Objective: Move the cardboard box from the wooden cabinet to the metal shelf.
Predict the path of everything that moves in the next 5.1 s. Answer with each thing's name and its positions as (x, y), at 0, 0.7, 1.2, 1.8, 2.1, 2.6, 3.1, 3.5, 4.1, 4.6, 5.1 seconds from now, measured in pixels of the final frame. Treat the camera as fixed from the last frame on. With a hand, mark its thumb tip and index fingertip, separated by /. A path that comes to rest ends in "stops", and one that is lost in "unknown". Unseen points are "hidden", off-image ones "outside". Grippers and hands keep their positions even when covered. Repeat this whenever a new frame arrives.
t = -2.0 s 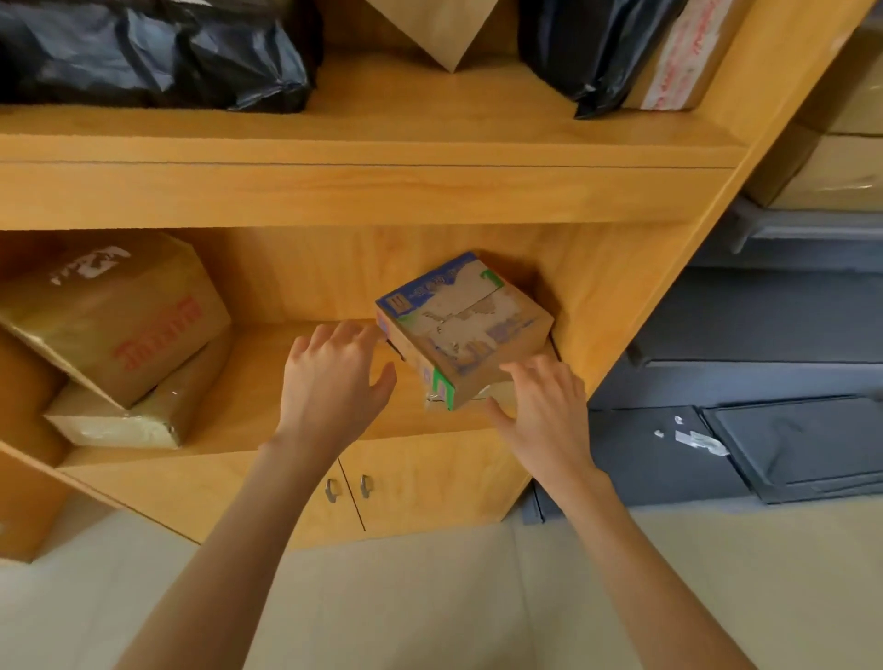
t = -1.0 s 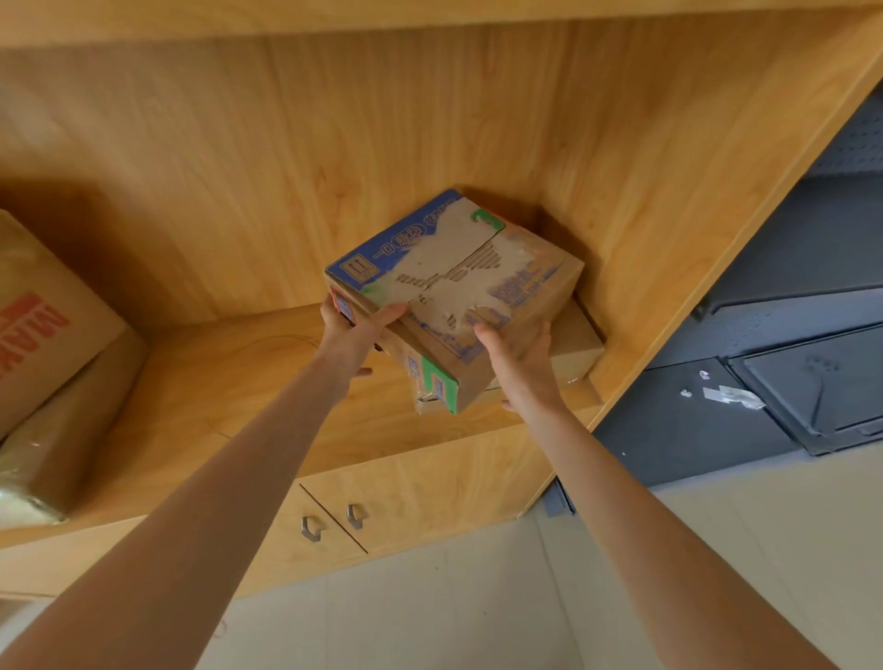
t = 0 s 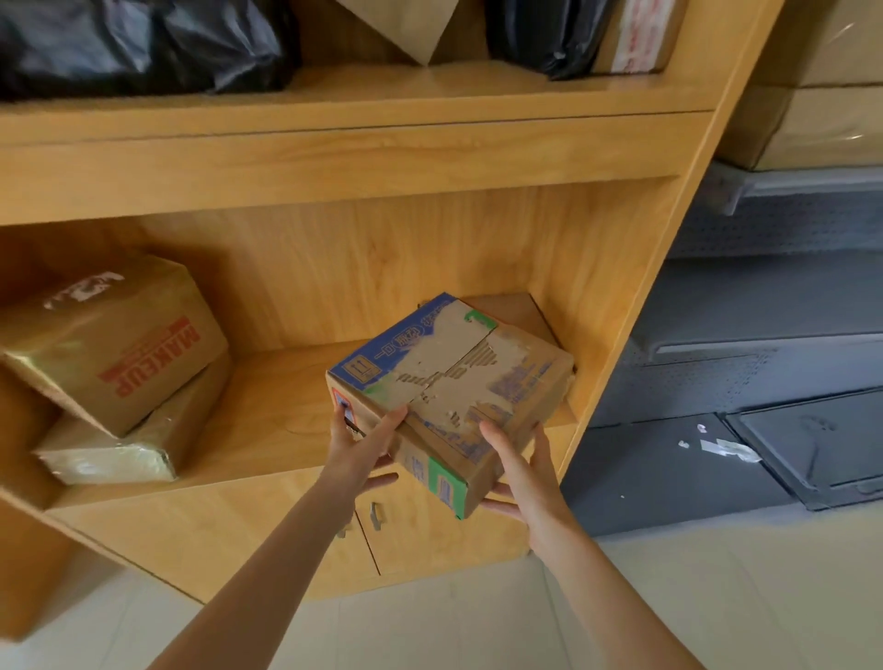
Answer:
cardboard box with blue and red print: (450, 395) (272, 608) hidden hidden hidden hidden hidden hidden hidden hidden hidden
left hand: (402, 407)/(353, 395) outside/(332, 557) unknown
right hand: (482, 425)/(519, 414) (485, 586)/(537, 512) outside/(564, 592) unknown

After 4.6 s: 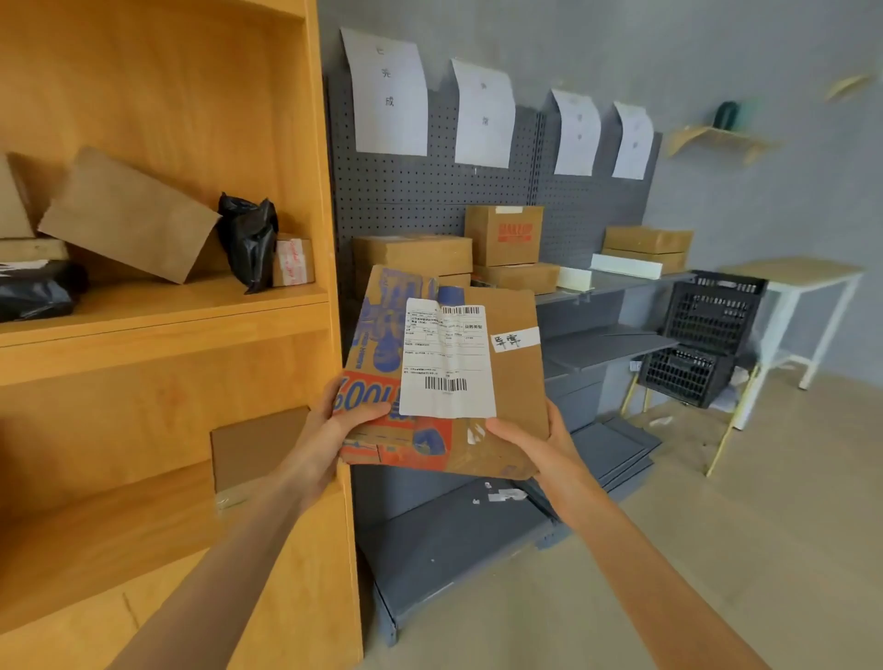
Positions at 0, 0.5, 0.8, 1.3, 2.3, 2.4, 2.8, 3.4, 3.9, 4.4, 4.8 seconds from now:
cardboard box with blue and red print: (441, 373) (605, 327) (612, 291) (614, 219) (575, 173) (568, 179) (557, 179) (566, 177) (583, 187) (583, 187) hidden
left hand: (397, 408)/(373, 374) (549, 360)/(514, 330) (570, 319)/(538, 296) (579, 247)/(555, 229) (536, 166)/(517, 166) (528, 165)/(504, 165) (516, 164)/(494, 164) (530, 183)/(495, 174) (550, 286)/(544, 276) (550, 310)/(535, 301) (499, 347)/(475, 334)
right hand: (487, 426)/(515, 384) (625, 375)/(630, 353) (629, 328)/(633, 316) (621, 251)/(621, 243) (576, 165)/(562, 165) (570, 165)/(556, 165) (559, 165)/(546, 166) (566, 177)/(555, 180) (584, 266)/(581, 252) (576, 304)/(574, 290) (508, 340)/(499, 321)

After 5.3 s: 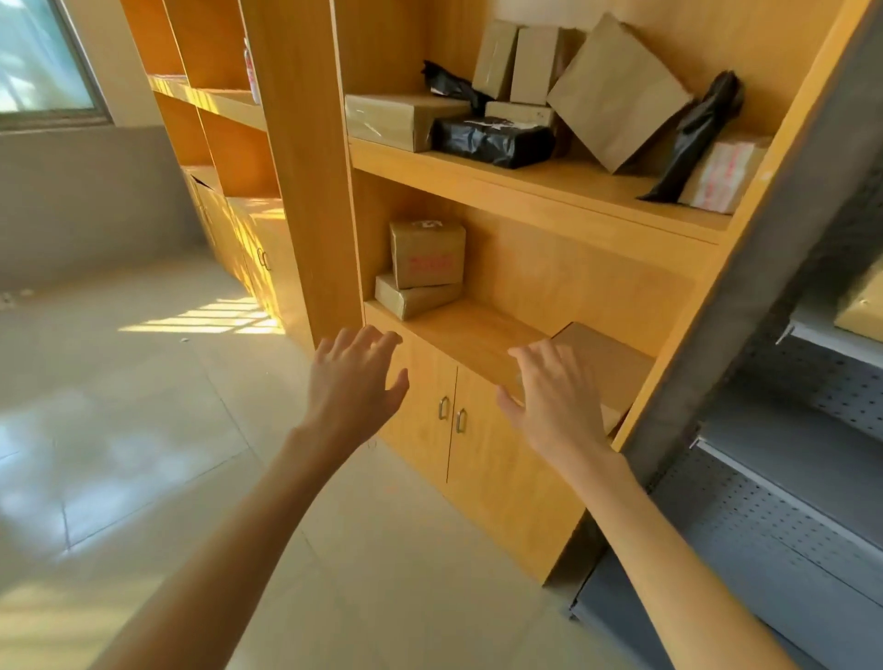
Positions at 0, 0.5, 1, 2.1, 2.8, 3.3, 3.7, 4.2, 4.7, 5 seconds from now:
flat brown box with red-edged sticker: (604, 370) (604, 370) (604, 370) (575, 367) (576, 371) (550, 371) (502, 366) (386, 339) (331, 294) (307, 262)
left hand: (412, 367)/(395, 335) (419, 295)/(417, 276) (442, 296)/(444, 280) (551, 352)/(541, 344) (548, 354)/(541, 358) (520, 353)/(514, 356) (470, 345)/(467, 353) (357, 311)/(366, 317) (273, 363)/(309, 271) (279, 337)/(289, 239)
right hand: (494, 380)/(510, 350) (478, 324)/(495, 308) (491, 333)/(511, 323) (594, 383)/(629, 388) (591, 382)/(630, 396) (571, 388)/(604, 397) (519, 384)/(537, 391) (393, 367)/(407, 374) (337, 302)/(363, 327) (290, 234)/(337, 276)

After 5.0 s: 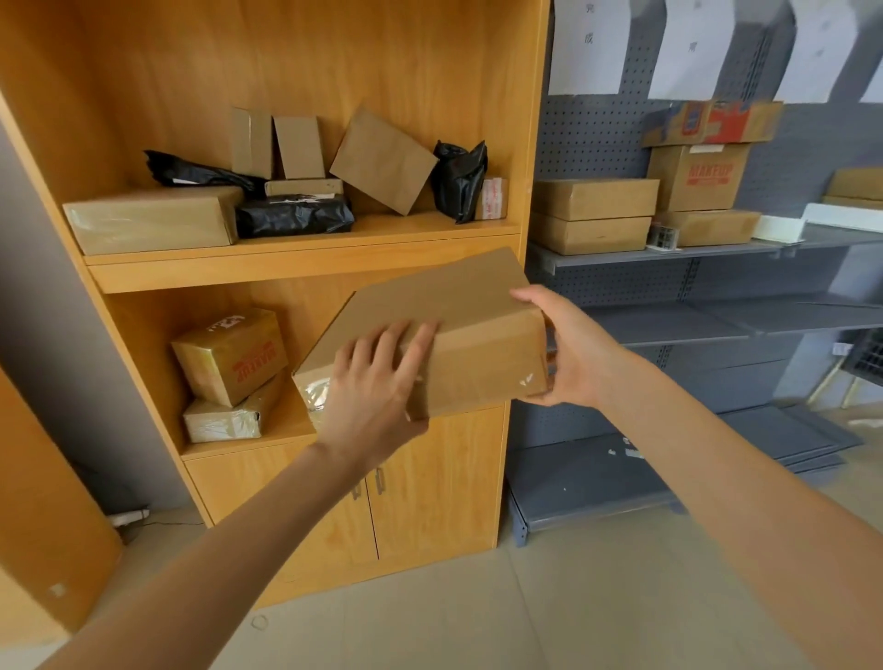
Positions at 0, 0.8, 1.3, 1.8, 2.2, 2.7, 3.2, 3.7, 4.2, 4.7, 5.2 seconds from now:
flat brown box with red-edged sticker: (430, 338) (414, 246) (430, 253) (410, 285) (463, 259) (407, 292) (440, 286) (657, 271) outside outside outside
left hand: (424, 432)/(422, 322) (360, 276)/(350, 289) (404, 334)/(372, 315) (303, 301)/(313, 297) (375, 299)/(328, 314) (331, 332)/(334, 318) (359, 314)/(367, 307) (567, 284)/(568, 273) (845, 282)/(821, 262) outside/(871, 253) outside
right hand: (502, 293)/(508, 317) (470, 320)/(451, 331) (458, 327)/(458, 336) (502, 335)/(490, 329) (465, 305)/(472, 319) (518, 305)/(551, 319) (530, 322)/(537, 322) (768, 337)/(768, 339) outside outside outside

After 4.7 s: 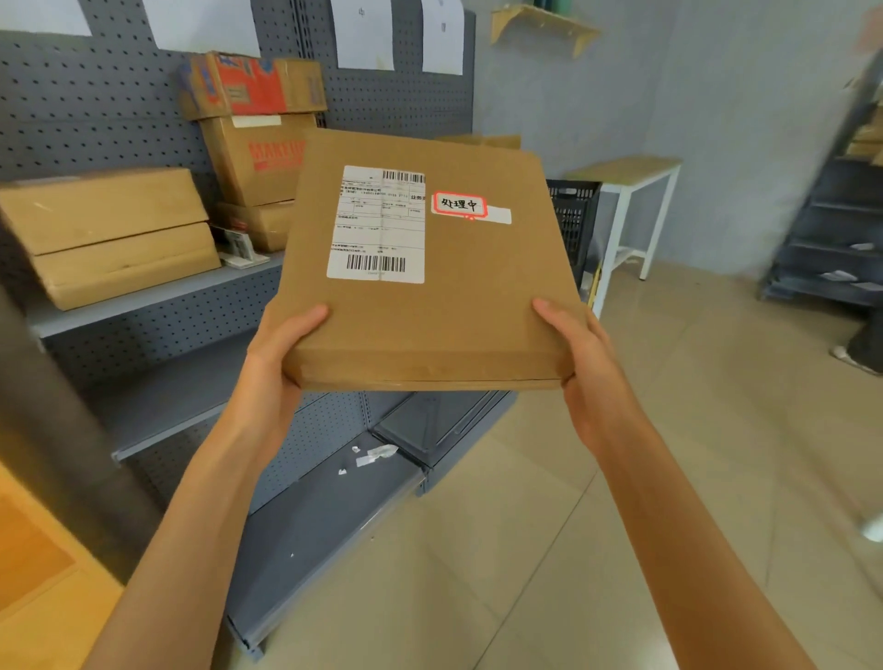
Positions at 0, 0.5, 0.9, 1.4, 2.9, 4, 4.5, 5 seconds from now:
flat brown box with red-edged sticker: (429, 263) (486, 200) (497, 185) (482, 172) (421, 182) (422, 183) (444, 177) (444, 177)
left hand: (322, 309)/(320, 279) (432, 221)/(424, 214) (468, 198)/(452, 194) (469, 179)/(451, 177) (410, 179)/(406, 182) (406, 172)/(388, 171) (458, 190)/(443, 184) (500, 224)/(485, 221)
right hand: (532, 302)/(541, 286) (550, 215)/(556, 212) (550, 194)/(550, 191) (522, 174)/(518, 173) (445, 171)/(438, 174) (445, 168)/(442, 170) (479, 179)/(471, 170) (501, 221)/(488, 214)

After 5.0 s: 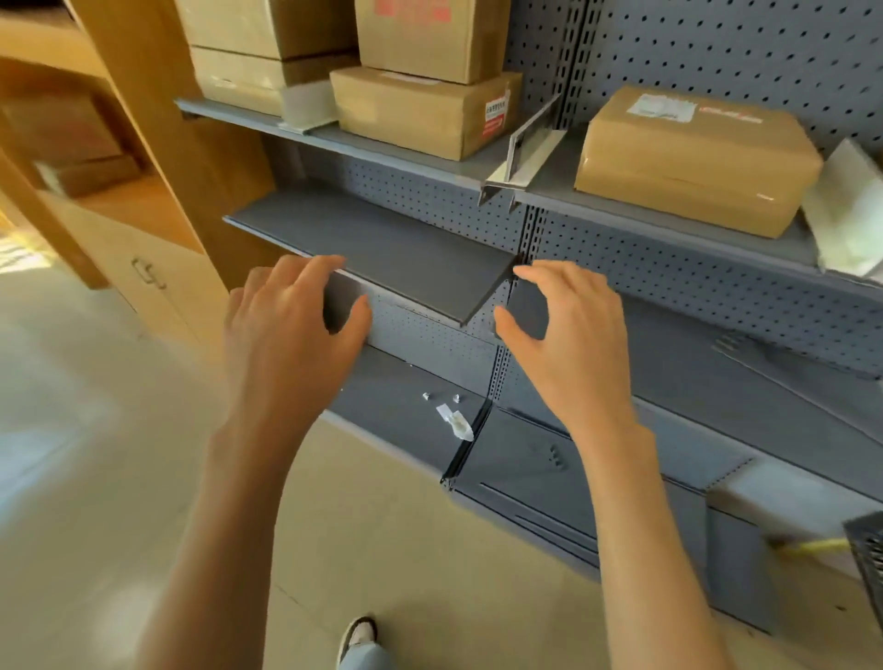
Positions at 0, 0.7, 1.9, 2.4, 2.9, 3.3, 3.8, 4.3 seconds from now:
left hand: (358, 288)/(336, 253) outside outside outside outside outside outside outside
right hand: (499, 306)/(516, 270) outside outside outside outside outside outside outside

